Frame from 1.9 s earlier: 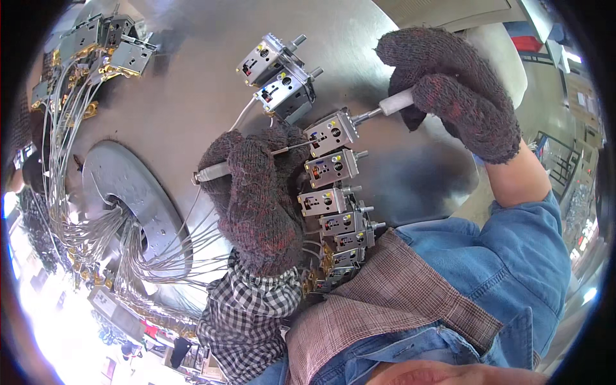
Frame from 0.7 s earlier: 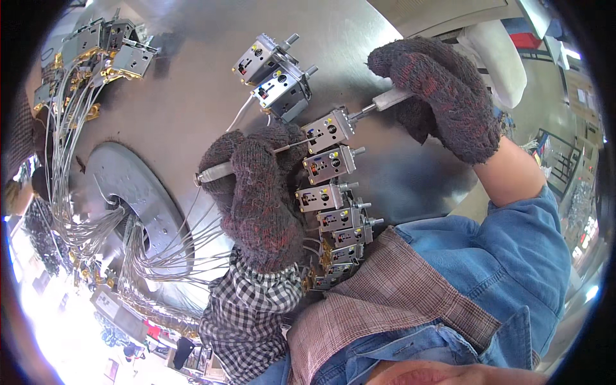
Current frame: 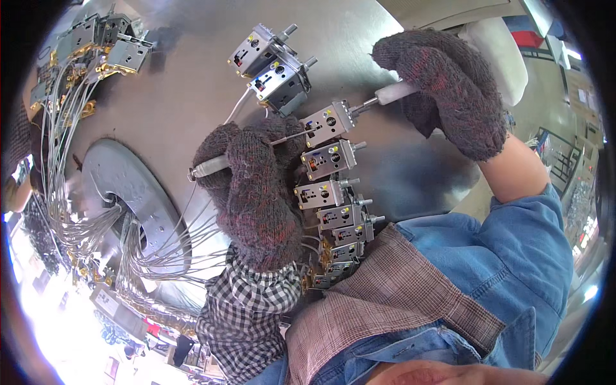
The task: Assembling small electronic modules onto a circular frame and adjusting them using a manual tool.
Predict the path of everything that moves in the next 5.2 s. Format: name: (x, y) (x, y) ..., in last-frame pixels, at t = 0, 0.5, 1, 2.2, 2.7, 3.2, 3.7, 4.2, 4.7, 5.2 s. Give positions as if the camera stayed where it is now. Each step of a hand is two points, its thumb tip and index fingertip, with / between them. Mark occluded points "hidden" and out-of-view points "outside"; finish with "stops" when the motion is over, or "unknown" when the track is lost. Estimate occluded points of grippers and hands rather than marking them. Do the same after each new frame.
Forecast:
white-handled screwdriver: (388, 95) (388, 95) (383, 91) (381, 137) (383, 143) (381, 142) (383, 143) stops
gray metal-capped screwdriver: (219, 164) (217, 166) (215, 165) (211, 199) (216, 196) (219, 201) (218, 200) (220, 201) (215, 207) (223, 204)
metal thermostat module: (326, 123) (326, 125) (323, 124) (309, 112) stops
left hand: (225, 147)/(237, 126) (221, 146)/(246, 128) (220, 147)/(247, 129) (217, 188)/(235, 166) (221, 195)/(226, 168) (236, 194)/(238, 174) (231, 191)/(238, 177) (236, 193)/(241, 178) (226, 192)/(228, 177) (233, 199)/(242, 181)
right hand: (417, 60)/(384, 53) (409, 57)/(381, 51) (414, 71)/(378, 31) (408, 128)/(383, 88) (404, 124)/(379, 105) (401, 114)/(375, 117) (405, 119)/(379, 111) (409, 126)/(381, 102) (404, 123)/(378, 104) (409, 118)/(383, 95)

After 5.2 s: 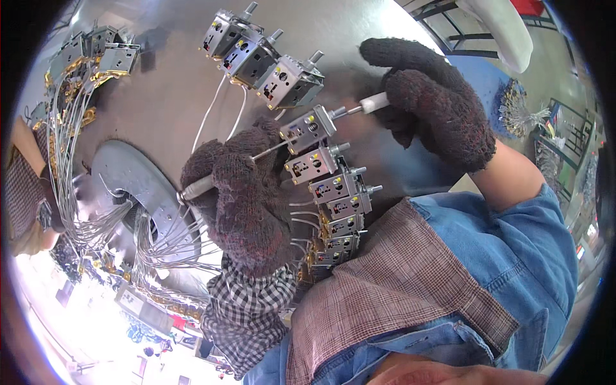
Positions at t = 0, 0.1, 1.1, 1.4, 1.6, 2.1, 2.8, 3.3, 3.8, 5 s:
white-handled screwdriver: (372, 103) (383, 104) (371, 129) (372, 131) (369, 127) (366, 122) (369, 126) (368, 129) (371, 125) (387, 160)
gray metal-capped screwdriver: (206, 184) (203, 204) (212, 205) (213, 201) (212, 200) (212, 196) (210, 199) (210, 200) (214, 197) (224, 216)
metal thermostat module: (308, 128) (289, 114) (276, 94) stops
metal thermostat module: (311, 165) (311, 165) (307, 151) (309, 152) (306, 151) (302, 146) (305, 150) (305, 150) (309, 147) (298, 138)
left hand: (214, 178)/(223, 159) (207, 190)/(213, 169) (215, 194)/(223, 176) (220, 190)/(230, 173) (222, 196)/(234, 175) (218, 188)/(225, 168) (217, 194)/(228, 168) (223, 184)/(218, 159) (220, 187)/(226, 165) (229, 206)/(238, 183)
right hand: (392, 76)/(365, 58) (408, 74)/(379, 55) (397, 117)/(370, 79) (407, 126)/(378, 93) (396, 109)/(369, 91) (387, 134)/(372, 99) (390, 118)/(368, 91) (390, 117)/(367, 84) (387, 130)/(374, 90) (414, 145)/(392, 109)

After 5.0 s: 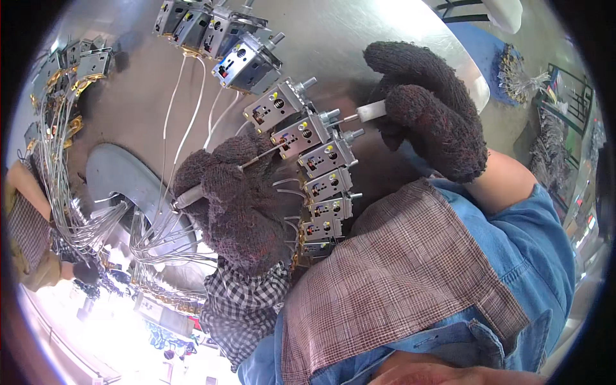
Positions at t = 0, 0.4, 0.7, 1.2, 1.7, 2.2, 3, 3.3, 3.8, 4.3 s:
white-handled screwdriver: (370, 112) (366, 110) (363, 106) (361, 107) (360, 102) (359, 99) (361, 104) (361, 102) (360, 101) (396, 110)
gray metal-capped screwdriver: (197, 193) (197, 190) (196, 189) (195, 187) (194, 184) (195, 184) (195, 186) (196, 188) (194, 186) (205, 208)
left hand: (201, 181)/(209, 156) (203, 181)/(212, 162) (201, 176)/(212, 163) (201, 175)/(209, 158) (196, 171)/(205, 162) (195, 175)/(208, 154) (198, 173)/(210, 164) (194, 174)/(212, 165) (196, 169)/(206, 163) (205, 200)/(218, 178)
right hand: (397, 89)/(368, 58) (392, 89)/(363, 60) (391, 98)/(363, 54) (393, 98)/(361, 64) (390, 96)/(360, 55) (376, 81)/(350, 71) (388, 83)/(355, 61) (385, 91)/(359, 59) (380, 80)/(354, 56) (422, 102)/(389, 52)

